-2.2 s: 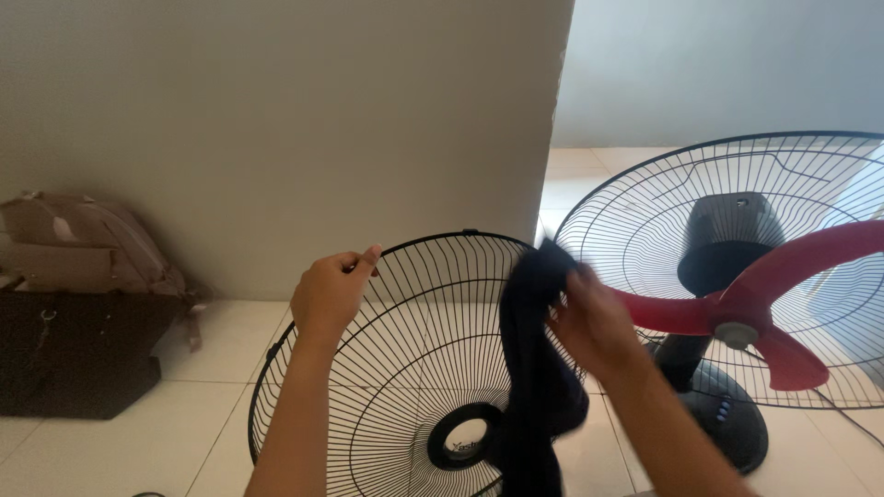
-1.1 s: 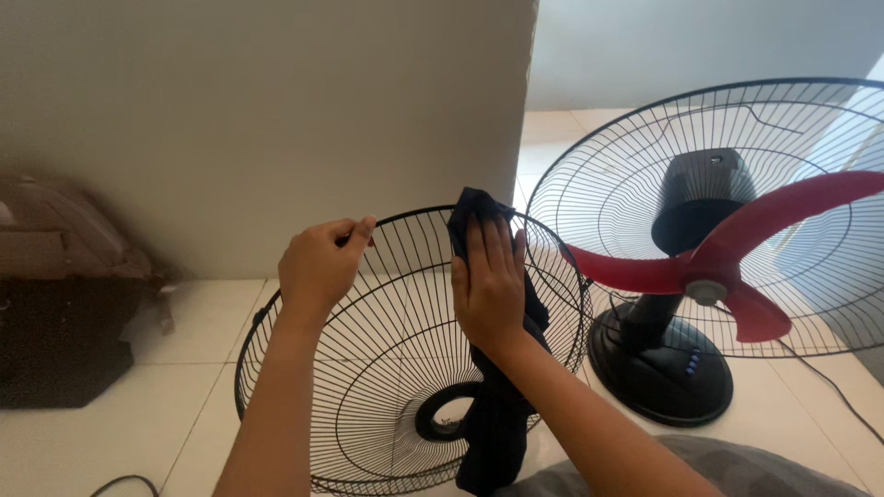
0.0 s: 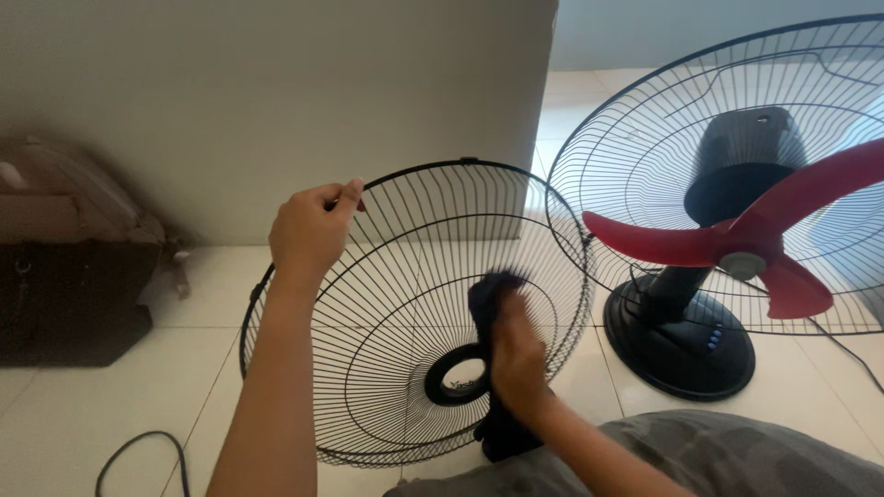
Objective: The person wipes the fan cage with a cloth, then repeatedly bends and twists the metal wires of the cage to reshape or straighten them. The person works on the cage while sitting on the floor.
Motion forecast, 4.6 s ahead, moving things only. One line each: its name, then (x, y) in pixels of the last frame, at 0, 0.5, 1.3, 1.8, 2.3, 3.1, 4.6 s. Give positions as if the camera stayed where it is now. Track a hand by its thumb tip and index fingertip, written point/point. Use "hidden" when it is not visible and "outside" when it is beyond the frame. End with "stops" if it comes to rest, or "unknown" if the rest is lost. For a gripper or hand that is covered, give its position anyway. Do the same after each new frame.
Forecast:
detached black wire fan grille: (417, 315) (434, 304) (439, 298) (447, 294) (449, 302) (416, 305) (418, 326)
dark navy cloth: (503, 356) (559, 306) (543, 362) (548, 382) (565, 402) stops
left hand: (359, 179)/(358, 214) (386, 176)/(378, 208) (375, 171)/(371, 201) (349, 176)/(350, 207) (342, 187)/(345, 217) (262, 208)/(270, 234) (315, 192)/(319, 208)
right hand: (500, 322)/(510, 287) (515, 206)/(524, 169) (494, 336)/(492, 303) (540, 371)/(541, 337) (621, 337)/(626, 330) (611, 253)/(591, 254) (580, 284)/(551, 279)

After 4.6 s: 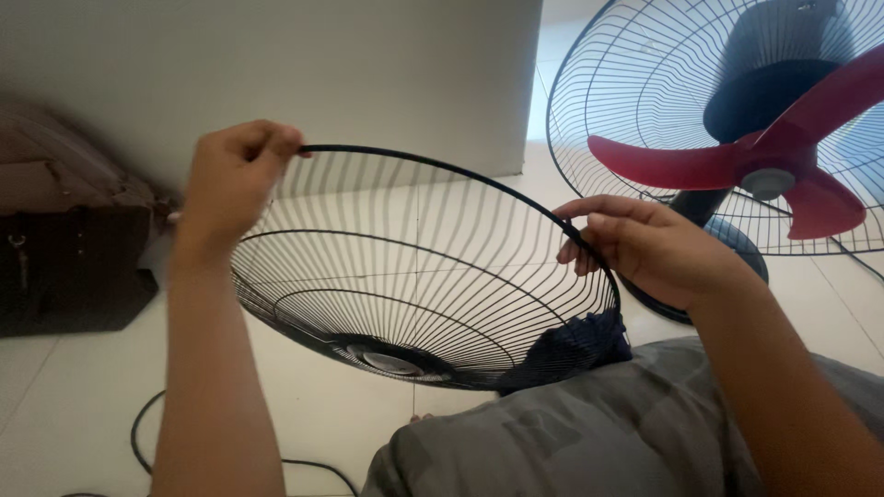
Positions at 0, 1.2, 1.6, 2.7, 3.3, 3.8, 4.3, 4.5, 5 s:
detached black wire fan grille: (421, 273) (430, 260) (428, 260) (398, 309) (415, 324) (416, 313) (416, 307) (418, 287) (437, 273)
left hand: (297, 132)/(305, 152) (488, 160)/(468, 164) (488, 160)/(467, 168) (534, 235)/(501, 246) (600, 261)/(560, 275) (586, 259)/(547, 270) (575, 257)/(539, 267) (544, 230)/(513, 243) (402, 154)/(392, 182)
right hand: (593, 219)/(561, 218) (548, 194)/(528, 169) (556, 162)/(543, 174) (604, 221)/(588, 243) (650, 252)/(630, 250) (640, 250)/(608, 250) (591, 251)/(578, 253) (588, 231)/(575, 229) (600, 188)/(587, 191)

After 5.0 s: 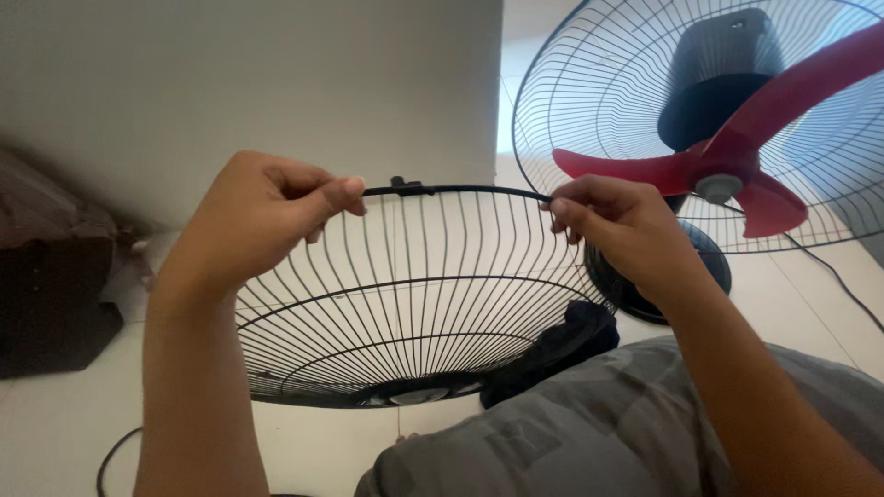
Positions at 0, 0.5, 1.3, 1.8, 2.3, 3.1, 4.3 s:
detached black wire fan grille: (407, 297) (422, 290) (426, 281) (438, 290) (404, 308) (401, 301) (397, 299)
left hand: (364, 185)/(358, 211) (350, 189)/(349, 214) (249, 198)/(267, 224) (309, 149)/(309, 146) (447, 201)/(427, 204) (402, 198)/(387, 211) (401, 192)/(384, 207)
right hand: (558, 205)/(548, 208) (458, 186)/(461, 180) (520, 154)/(511, 171) (520, 184)/(511, 199) (530, 192)/(511, 189) (556, 202)/(538, 220) (525, 203)/(523, 197)

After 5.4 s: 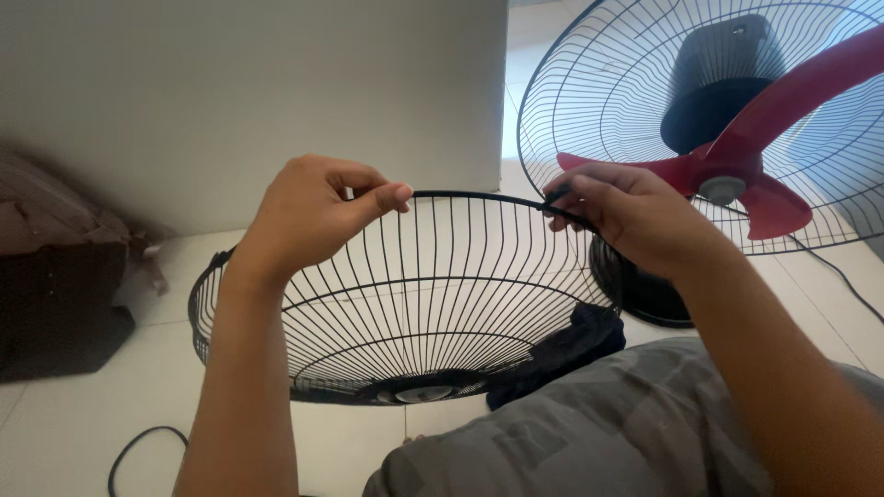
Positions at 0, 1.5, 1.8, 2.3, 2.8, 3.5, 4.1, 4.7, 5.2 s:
detached black wire fan grille: (409, 298) (400, 290) (401, 283) (400, 288) (382, 292) (397, 273) (402, 275) (376, 276) (360, 283)
left hand: (413, 195)/(399, 208) (368, 191)/(360, 211) (416, 181)/(404, 202) (319, 210)/(314, 232) (226, 228)/(235, 254) (187, 252)/(219, 264) (183, 175)/(193, 163) (357, 161)/(347, 145) (290, 157)/(290, 167)
right hand: (578, 175)/(550, 189) (547, 193)/(531, 211) (502, 185)/(513, 197) (552, 228)/(538, 231) (560, 241)/(556, 265) (490, 183)/(512, 211) (414, 162)/(458, 194) (490, 185)/(480, 212) (537, 248)/(520, 254)

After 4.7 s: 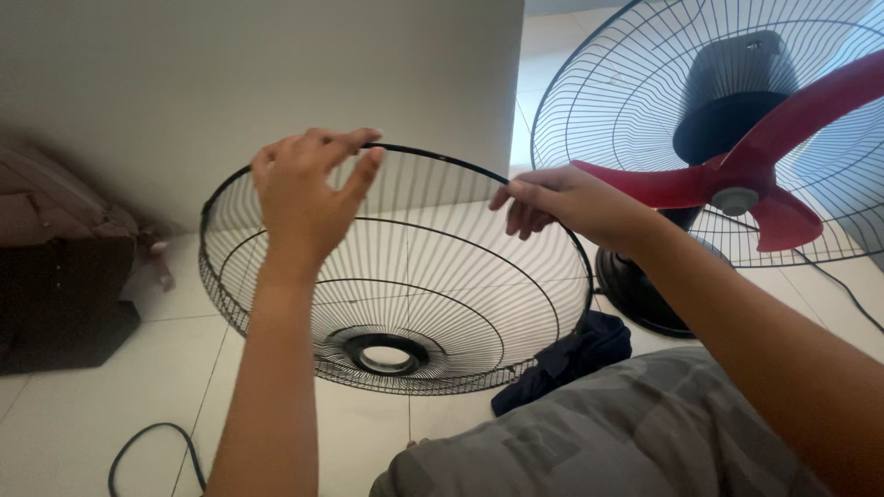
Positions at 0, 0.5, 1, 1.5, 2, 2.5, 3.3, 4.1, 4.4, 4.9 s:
detached black wire fan grille: (396, 271) (378, 277) (422, 278) (474, 267) (473, 269) (429, 281) (431, 272) (501, 299) (489, 293) (494, 292)
left hand: (386, 155)/(374, 139) (318, 149)/(315, 159) (310, 151)/(312, 162) (292, 174)/(310, 183) (278, 191)/(295, 201) (446, 183)/(418, 128) (398, 154)/(403, 179) (440, 211)/(456, 245) (442, 205)/(463, 228) (458, 196)/(472, 218)
right hand: (513, 184)/(500, 211) (554, 249)/(537, 254) (586, 238)/(568, 240) (556, 177)/(546, 177) (528, 157)/(514, 163) (520, 174)/(518, 167) (495, 249)/(493, 214) (499, 294)/(506, 262) (494, 292)/(505, 239) (499, 311)/(508, 253)

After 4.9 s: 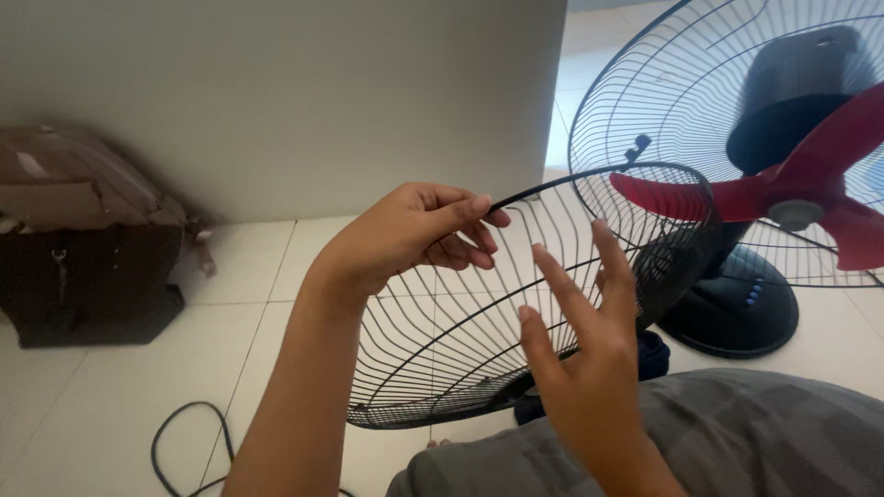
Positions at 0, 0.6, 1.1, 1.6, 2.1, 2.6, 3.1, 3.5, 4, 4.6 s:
detached black wire fan grille: (522, 294) (524, 297) (523, 296) (535, 301) (532, 299) (525, 295) (525, 291) (522, 313) (505, 292) (507, 292)
left hand: (487, 196)/(501, 218) (491, 193)/(514, 220) (495, 196)/(513, 223) (522, 205)/(542, 230) (516, 205)/(534, 227) (504, 206)/(527, 209) (493, 201)/(510, 226) (482, 200)/(493, 215) (485, 157)/(475, 190) (532, 195)/(482, 198)
right hand: (526, 314)/(537, 255) (535, 313)/(539, 255) (553, 301)/(551, 252) (571, 261)/(572, 223) (566, 264)/(569, 217) (555, 266)/(554, 217) (633, 194)/(632, 149) (541, 202)/(550, 215) (540, 159)/(551, 180) (540, 165)/(552, 186)

